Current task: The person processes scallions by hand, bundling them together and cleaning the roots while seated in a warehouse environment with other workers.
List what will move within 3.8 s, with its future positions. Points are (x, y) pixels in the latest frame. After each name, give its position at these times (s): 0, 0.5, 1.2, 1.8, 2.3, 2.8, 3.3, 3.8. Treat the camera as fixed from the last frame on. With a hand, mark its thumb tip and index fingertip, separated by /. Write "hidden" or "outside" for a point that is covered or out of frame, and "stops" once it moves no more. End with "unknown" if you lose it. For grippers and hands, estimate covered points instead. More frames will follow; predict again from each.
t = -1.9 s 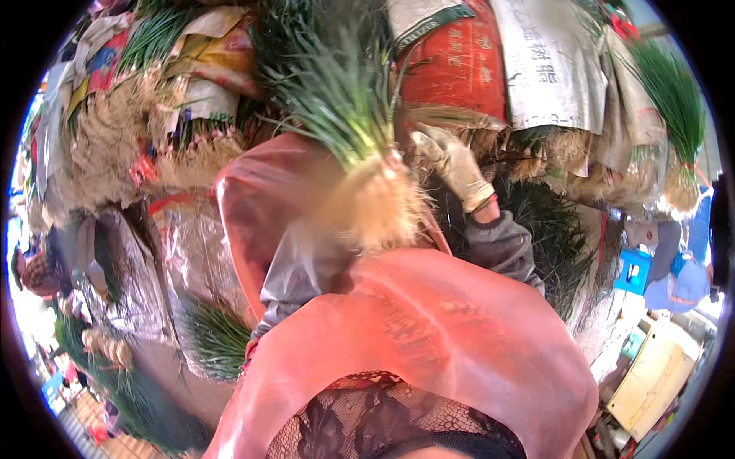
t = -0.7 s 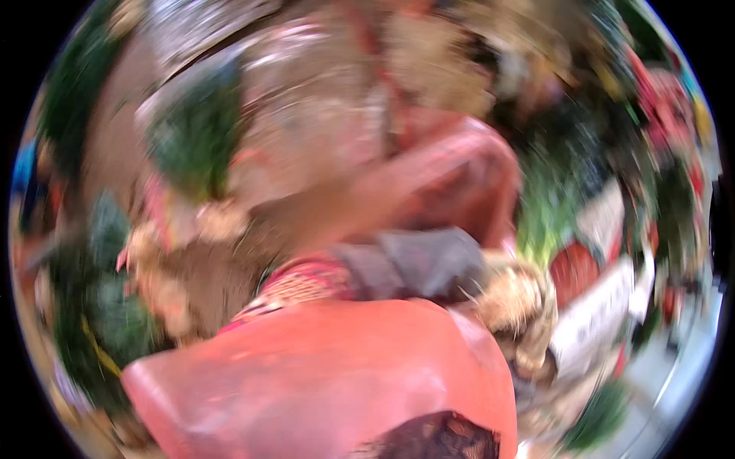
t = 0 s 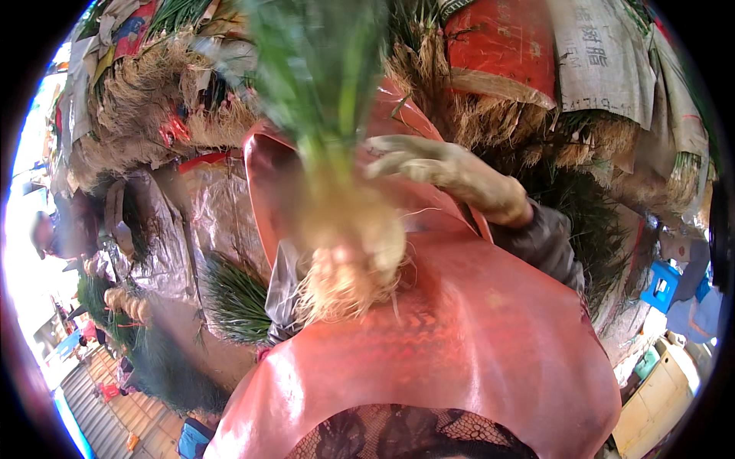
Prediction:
bunch of scallions with pale roots: (331, 161) (333, 168) (222, 355) (255, 318) (241, 296) (241, 296) hidden hidden
handful of loose scallions: hidden hidden hidden hidden hidden (363, 6) (350, 11) outside
left hand: (319, 241)/(362, 239) (341, 205)/(372, 172) (246, 349)/(234, 331) (286, 317)/(285, 332) (291, 309)/(272, 322) (266, 257)/(265, 254) (318, 60)/(307, 77) outside/(435, 4)
right hand: (410, 169)/(381, 149) (343, 122)/(305, 125) (239, 332)/(235, 311) (272, 272)/(274, 264) (262, 241)/(252, 231) (403, 50)/(419, 33) (356, 66)/(389, 40) outside

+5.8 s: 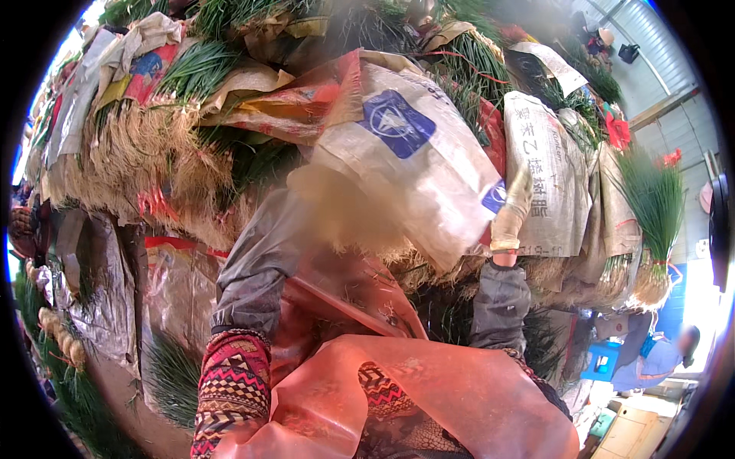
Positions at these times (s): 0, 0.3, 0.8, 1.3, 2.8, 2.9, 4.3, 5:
beige woven sack with blue logo: (402, 155) (423, 129) (437, 120) stops
large bundle of pink-stemmed scallions: hidden (382, 176) (382, 176) (362, 149) (341, 169) stops
left hand: (324, 175)/(316, 174) (386, 135)/(377, 126) (361, 159)/(353, 142) (331, 189)/(321, 192) (236, 185)/(230, 174) (232, 183)/(231, 173) (337, 288)/(358, 286) (338, 277)/(347, 287)
right hand: (504, 182)/(519, 165) (498, 156)/(486, 147) (439, 204)/(433, 197) (378, 165)/(383, 162) (395, 173)/(408, 159) (394, 179)/(406, 164) (419, 287)/(431, 285) (343, 258)/(342, 246)

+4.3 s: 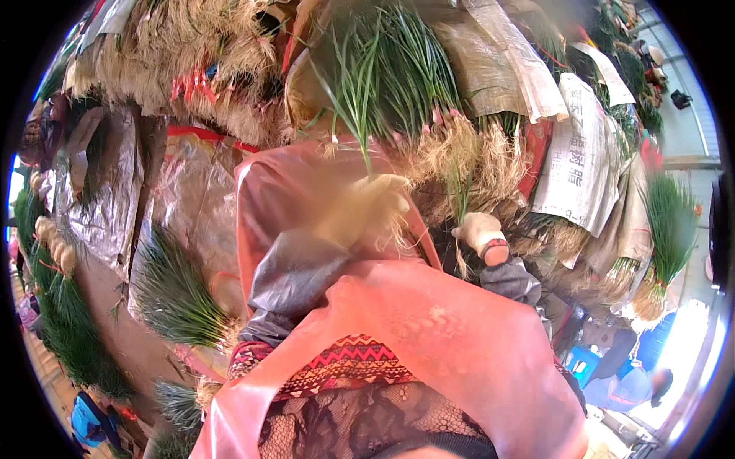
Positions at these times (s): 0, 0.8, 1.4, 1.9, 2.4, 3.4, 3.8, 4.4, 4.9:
small bunch of scallions: (367, 161) (369, 155) (375, 152) (370, 135) (363, 120) (358, 142) (356, 120) (375, 150) (375, 145)
left hand: (386, 178)/(404, 184) (385, 171)/(389, 185) (404, 188)/(404, 196) (408, 157)/(412, 168) (386, 145)/(390, 151) (382, 173)/(392, 180) (385, 141)/(390, 140) (402, 191)/(404, 181) (389, 172)/(401, 168)
right hand: (452, 212)/(461, 215) (393, 154)/(394, 143) (397, 146)/(394, 139) (419, 119)/(420, 117) (392, 142)/(388, 133) (449, 229)/(450, 227) (423, 108)/(427, 116) (424, 135)/(422, 132) (443, 162)/(445, 157)

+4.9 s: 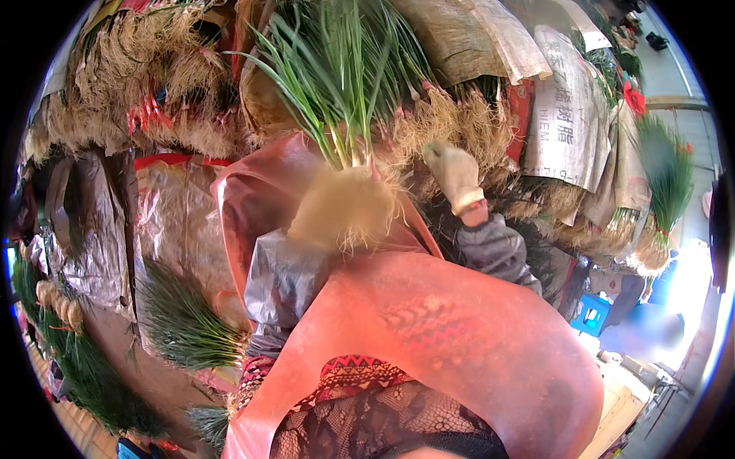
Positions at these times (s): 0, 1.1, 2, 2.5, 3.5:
small bunch of scallions: (347, 143) (345, 163) (343, 145) (351, 148) (333, 142)
left hand: (368, 171)/(380, 163) (366, 194)/(367, 189) (373, 173)/(392, 164) (374, 163)/(393, 158) (371, 170)/(376, 176)
right hand: (425, 144)/(426, 136) (392, 134)/(390, 127) (435, 113)/(446, 104) (396, 143)/(382, 141) (403, 149)/(417, 145)

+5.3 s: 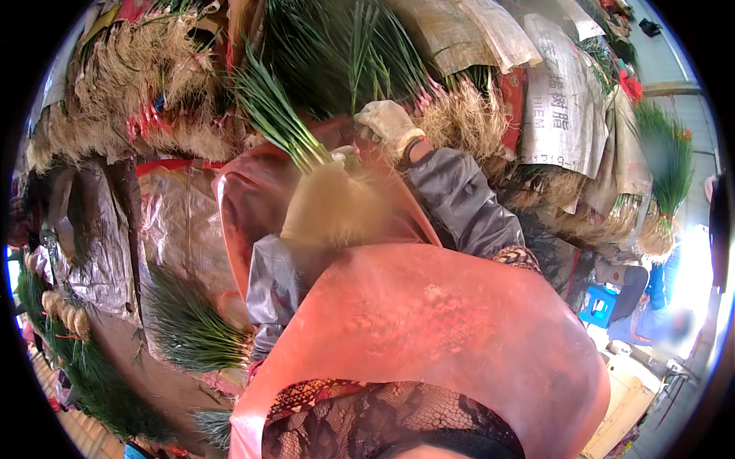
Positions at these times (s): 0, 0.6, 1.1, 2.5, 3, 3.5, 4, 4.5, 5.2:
small bunch of scallions: (310, 155) (340, 119) (310, 148) (330, 159) (331, 166) (328, 169) (322, 171) (333, 155) (333, 160)
left hand: (340, 163)/(346, 150) (376, 130)/(376, 129) (335, 148)/(360, 136) (341, 172)/(358, 171) (348, 181)/(358, 185) (341, 179)/(347, 187) (331, 182)/(349, 178) (346, 164)/(354, 161) (357, 179)/(363, 183)
right hand: (363, 128)/(356, 123) (408, 85)/(408, 90) (401, 117)/(403, 107) (366, 150)/(358, 155) (348, 166)/(354, 173) (377, 201)/(361, 179) (403, 132)/(409, 127) (380, 138)/(365, 145) (349, 143)/(358, 143)

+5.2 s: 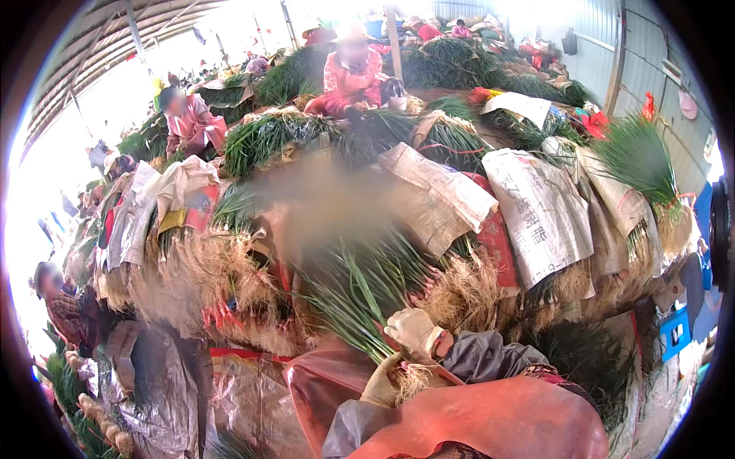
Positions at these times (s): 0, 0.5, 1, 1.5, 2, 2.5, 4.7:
small bunch of scallions: (377, 344) (371, 343) (358, 352) (360, 349) (375, 334) (365, 338) (357, 344)
left hand: (396, 354)/(402, 356) (395, 356)/(400, 358) (369, 363)/(377, 359) (370, 362)/(384, 354) (391, 343)/(403, 339) (374, 354)/(384, 349) (370, 359)/(376, 354)
right hand: (386, 330)/(393, 328) (378, 333)/(386, 331) (416, 317)/(413, 318) (406, 325)/(413, 320) (395, 314)/(398, 319) (411, 270)/(423, 263) (398, 299)/(405, 297)

